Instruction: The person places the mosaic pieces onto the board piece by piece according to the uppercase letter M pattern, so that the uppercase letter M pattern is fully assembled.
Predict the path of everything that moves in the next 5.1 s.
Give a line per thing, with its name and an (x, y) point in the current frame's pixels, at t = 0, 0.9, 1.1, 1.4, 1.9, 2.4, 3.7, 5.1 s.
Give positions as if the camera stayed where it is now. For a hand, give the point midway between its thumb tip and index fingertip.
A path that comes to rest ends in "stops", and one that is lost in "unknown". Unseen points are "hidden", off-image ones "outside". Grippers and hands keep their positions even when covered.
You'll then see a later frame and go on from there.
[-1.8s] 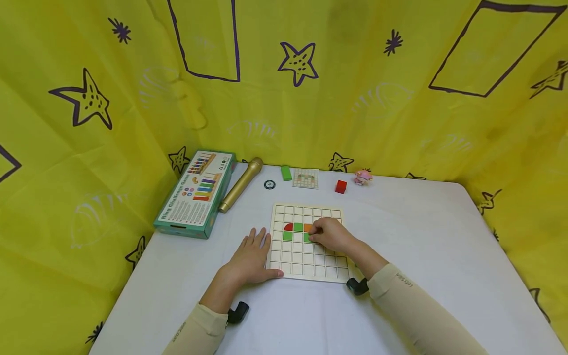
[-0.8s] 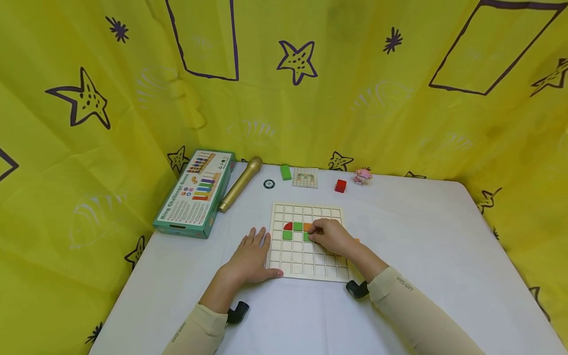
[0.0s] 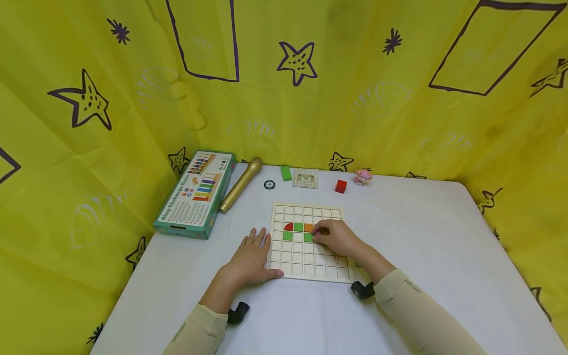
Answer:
green square mosaic tile: hidden (361, 263) (361, 263) (361, 263) (361, 263) (361, 263) (361, 263) (352, 247)
right hand: (316, 237) (333, 240) (339, 242) (346, 246) (354, 252) (362, 260) (364, 265) (357, 248)

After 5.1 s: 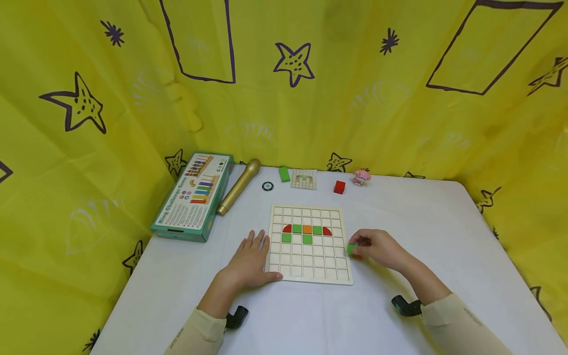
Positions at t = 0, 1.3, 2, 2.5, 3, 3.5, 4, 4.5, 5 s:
green square mosaic tile: (351, 248) (331, 240) stops
right hand: (356, 249) (336, 239) (333, 240) (332, 241) (332, 242) (332, 242) (332, 242) (334, 241) (341, 239)

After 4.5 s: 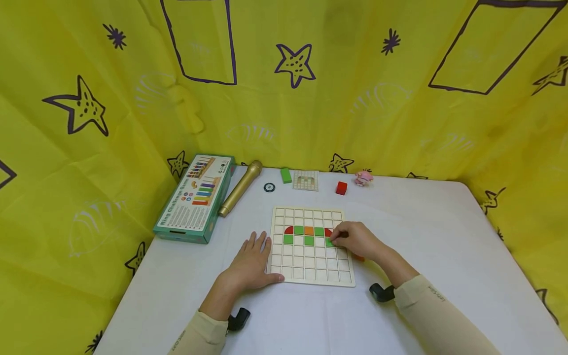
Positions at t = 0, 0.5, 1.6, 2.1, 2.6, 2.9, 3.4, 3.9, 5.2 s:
orange square mosaic tile: hidden hidden hidden (356, 245) (356, 245) (357, 245) (357, 246) (355, 242) (329, 237)
right hand: (336, 242) (343, 240) (358, 244) (362, 245) (362, 245) (362, 246) (362, 247) (361, 243) (334, 236)

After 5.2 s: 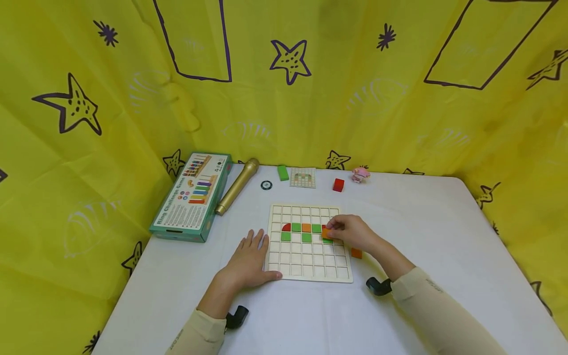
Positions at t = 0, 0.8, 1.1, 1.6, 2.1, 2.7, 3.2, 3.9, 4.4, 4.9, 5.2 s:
orange square mosaic tile: (327, 234) (304, 237) (293, 241) (287, 245) stops
right hand: (332, 233) (309, 236) (298, 240) (292, 243) (290, 247) (290, 249) (291, 250) (295, 247) (308, 245) (326, 246) (335, 247)

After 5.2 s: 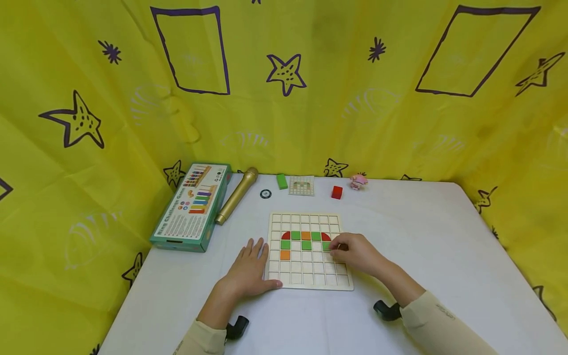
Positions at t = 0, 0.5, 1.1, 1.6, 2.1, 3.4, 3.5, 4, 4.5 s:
orange square mosaic tile: (357, 259) (357, 259) (357, 259) (357, 259) (357, 260) (335, 253) (334, 253) (329, 255) (328, 256)
right hand: (334, 254) (351, 258) (360, 261) (362, 261) (363, 262) (340, 251) (339, 252) (336, 254) (334, 255)

